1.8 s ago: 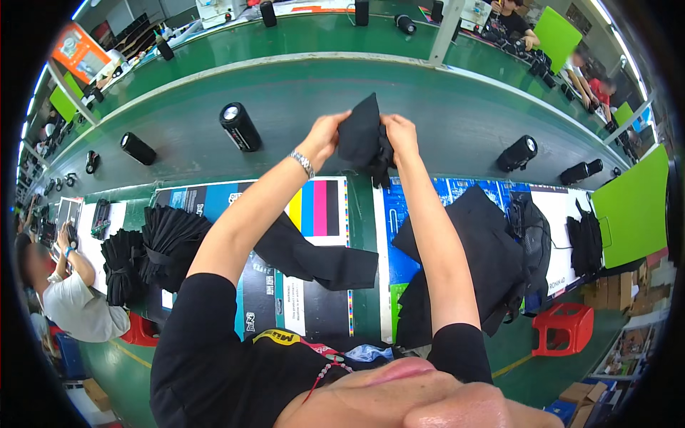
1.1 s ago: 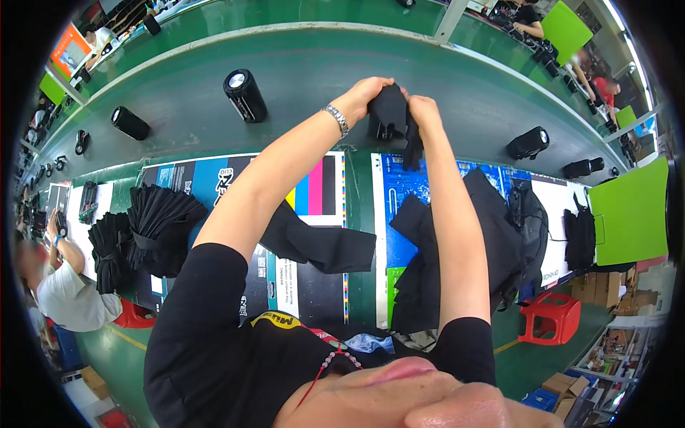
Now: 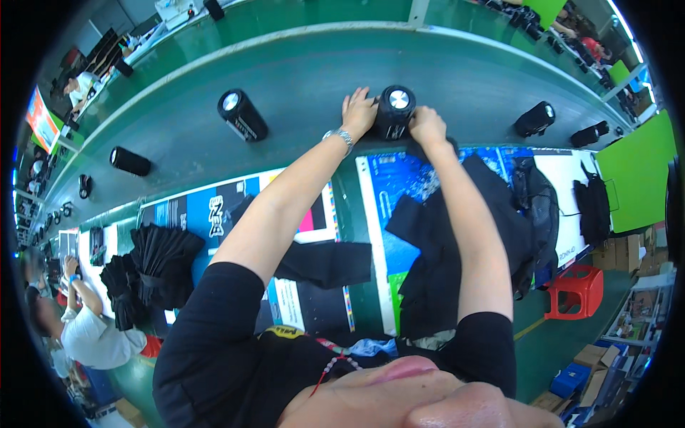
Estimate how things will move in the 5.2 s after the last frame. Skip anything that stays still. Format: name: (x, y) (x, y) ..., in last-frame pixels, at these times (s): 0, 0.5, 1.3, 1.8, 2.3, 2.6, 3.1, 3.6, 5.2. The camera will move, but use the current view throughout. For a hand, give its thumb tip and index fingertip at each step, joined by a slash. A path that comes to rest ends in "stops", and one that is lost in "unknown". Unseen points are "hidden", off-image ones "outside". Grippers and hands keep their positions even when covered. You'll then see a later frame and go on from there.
black cylindrical speaker: (394, 112) (397, 104) (388, 115) (400, 113) (408, 110) (415, 111) (423, 112) (446, 119) (491, 122)
black fabric sleeve: (383, 121) (409, 110) (388, 94) (411, 90) (411, 82) (423, 85) (435, 92) (450, 104) hidden
left hand: (377, 104)/(377, 99) (405, 95)/(385, 84) (395, 81)/(394, 76) (407, 84)/(402, 78) (420, 83)/(412, 73) (421, 88)/(411, 83) (437, 102)/(437, 93) (432, 69)/(457, 89) (320, 155)/(326, 159)
right hand: (413, 117)/(411, 117) (431, 102)/(436, 120) (373, 123)/(401, 105) (391, 115)/(410, 109) (405, 111)/(414, 108) (411, 112)/(420, 114) (420, 120)/(429, 110) (456, 84)/(448, 88) (419, 149)/(417, 140)

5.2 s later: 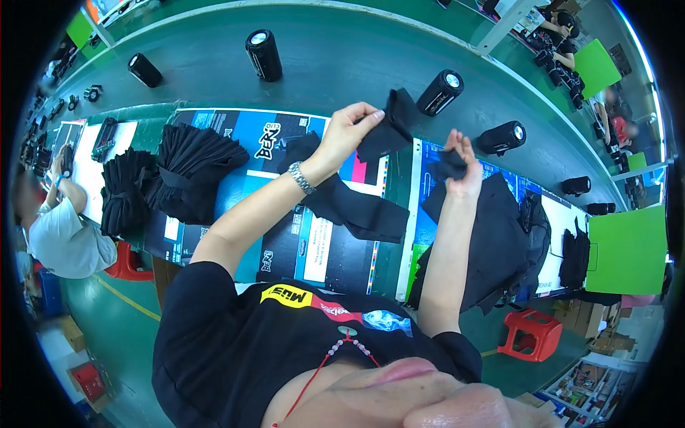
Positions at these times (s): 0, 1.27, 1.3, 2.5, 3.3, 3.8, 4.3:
black cylindrical speaker: (440, 93) (440, 93) (440, 93) (440, 93) (456, 117) (456, 110) (462, 88)
black fabric sleeve: (390, 125) (400, 150) (404, 149) (474, 99) (442, 109) (431, 113) (446, 78)
left hand: (384, 117)/(384, 123) (393, 133)/(404, 130) (404, 141)/(414, 137) (466, 82)/(464, 84) (456, 80)/(454, 95) (437, 93)/(430, 88) (407, 62)/(438, 67)
right hand: (458, 142)/(458, 134) (419, 163)/(424, 153) (419, 164)/(425, 153) (492, 96)/(490, 95) (456, 103)/(453, 104) (456, 119)/(453, 119) (467, 102)/(474, 101)

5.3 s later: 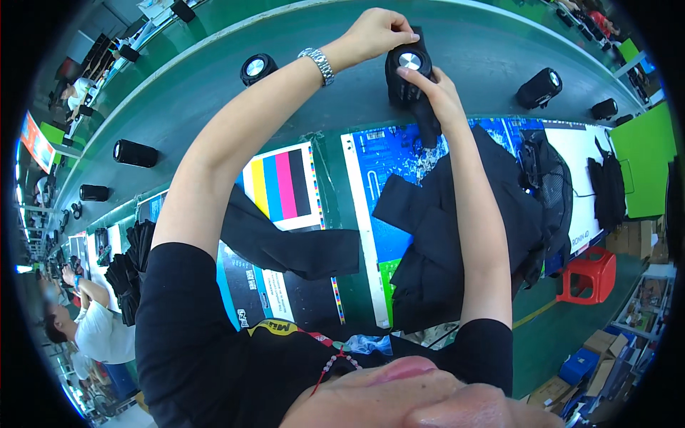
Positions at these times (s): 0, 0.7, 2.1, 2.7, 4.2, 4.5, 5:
black cylindrical speaker: (409, 75) (458, 86) stops
black fabric sleeve: (413, 41) (438, 43) hidden hidden hidden hidden hidden
black fabric sleeve: hidden hidden hidden (316, 155) (311, 156) (363, 141) (417, 52)
black fabric sleeve: hidden hidden hidden hidden (355, 210) (389, 199) (445, 92)
left hand: (415, 37)/(406, 40) (401, 5)/(409, 13) (358, 84)/(364, 77) (284, 139)/(295, 133) (303, 115)/(314, 113) (371, 100)/(373, 98) (394, 38)/(394, 36)
right hand: (405, 69)/(411, 72) (458, 53)/(457, 63) (489, 47)/(475, 51) (347, 125)/(323, 128) (337, 142)/(333, 126) (384, 120)/(380, 113) (435, 44)/(438, 41)

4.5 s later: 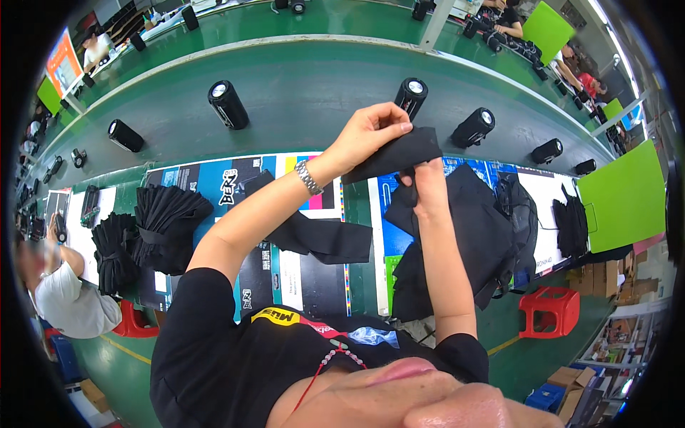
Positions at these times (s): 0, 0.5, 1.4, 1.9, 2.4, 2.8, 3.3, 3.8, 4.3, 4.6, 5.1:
black cylindrical speaker: (409, 98) (409, 98) (409, 98) (387, 112) (399, 111) (397, 81) (429, 106) (462, 112) (448, 96) (449, 103) (441, 112)
black fabric sleeve: (394, 154) (431, 100) (383, 109) (373, 117) (387, 129) (412, 86) (398, 103) (423, 96) (421, 96) (422, 133) hidden
black fabric sleeve: (404, 201) (445, 134) (412, 136) (416, 138) (422, 140) (428, 143) hidden hidden hidden hidden hidden
left hand: (409, 126)/(408, 125) (416, 87)/(416, 85) (366, 97)/(367, 105) (373, 97)/(374, 101) (379, 83)/(400, 104) (337, 76)/(358, 82) (403, 96)/(399, 102) (421, 108)/(421, 100) (405, 75)/(423, 93) (405, 92)/(424, 105) (411, 102)/(410, 102)
right hand: (410, 143)/(407, 138) (445, 97)/(447, 95) (402, 108)/(399, 107) (401, 116)/(399, 118) (412, 123)/(407, 126) (405, 101)/(424, 86) (397, 118)/(421, 100) (407, 112)/(421, 107) (441, 81)/(427, 88) (436, 101)/(429, 100) (444, 118)/(437, 112)

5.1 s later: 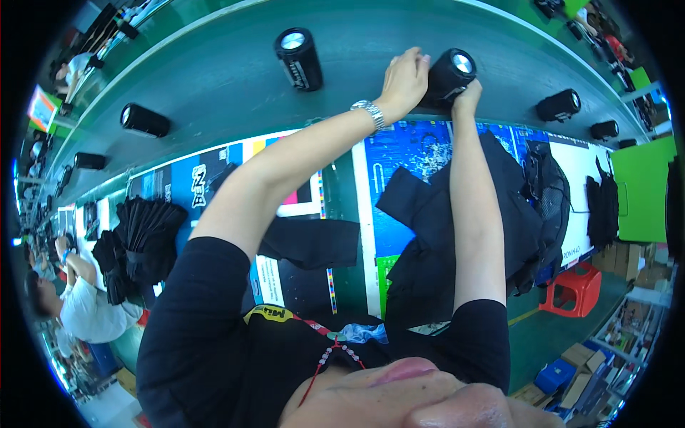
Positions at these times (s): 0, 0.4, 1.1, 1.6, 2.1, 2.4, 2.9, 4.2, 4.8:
black cylindrical speaker: (448, 78) (516, 93) stops
black fabric sleeve: hidden hidden (320, 188) (314, 183) (333, 181) (341, 171) (353, 152) (419, 38) (378, 69)
left hand: (418, 54)/(417, 54) (344, 172)/(361, 156) (298, 197)/(292, 179) (280, 196)/(285, 188) (300, 183)/(310, 180) (305, 156)/(310, 145) (334, 103)/(356, 113) (399, 18)/(398, 21) (361, 47)/(367, 63)
right hand: (465, 72)/(456, 65) (521, 69)/(512, 73) (338, 161)/(317, 149) (334, 175)/(316, 175) (322, 184)/(330, 161) (333, 169)/(336, 140) (388, 126)/(387, 114) (437, 28)/(437, 30) (392, 58)/(399, 72)

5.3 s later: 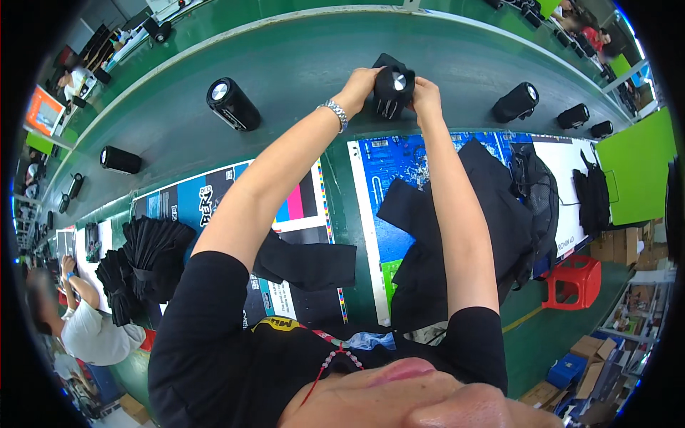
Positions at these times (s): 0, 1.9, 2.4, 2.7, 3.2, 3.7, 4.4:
black cylindrical speaker: (393, 91) (398, 76) (393, 86) (398, 84) (413, 83) (428, 91) (332, 92)
black fabric sleeve: (387, 81) (396, 53) (377, 83) (407, 51) (421, 55) (423, 102) hidden
left hand: (385, 68)/(390, 78) (340, 66)/(353, 69) (385, 61)/(386, 65) (407, 52)/(400, 49) (394, 21)/(405, 28) (405, 54)/(429, 71) (296, 202)/(298, 185)
right hand: (405, 76)/(404, 88) (391, 69)/(423, 49) (388, 72)/(404, 64) (387, 68)/(403, 67) (472, 52)/(444, 51) (444, 68)/(430, 66) (505, 68)/(491, 69)

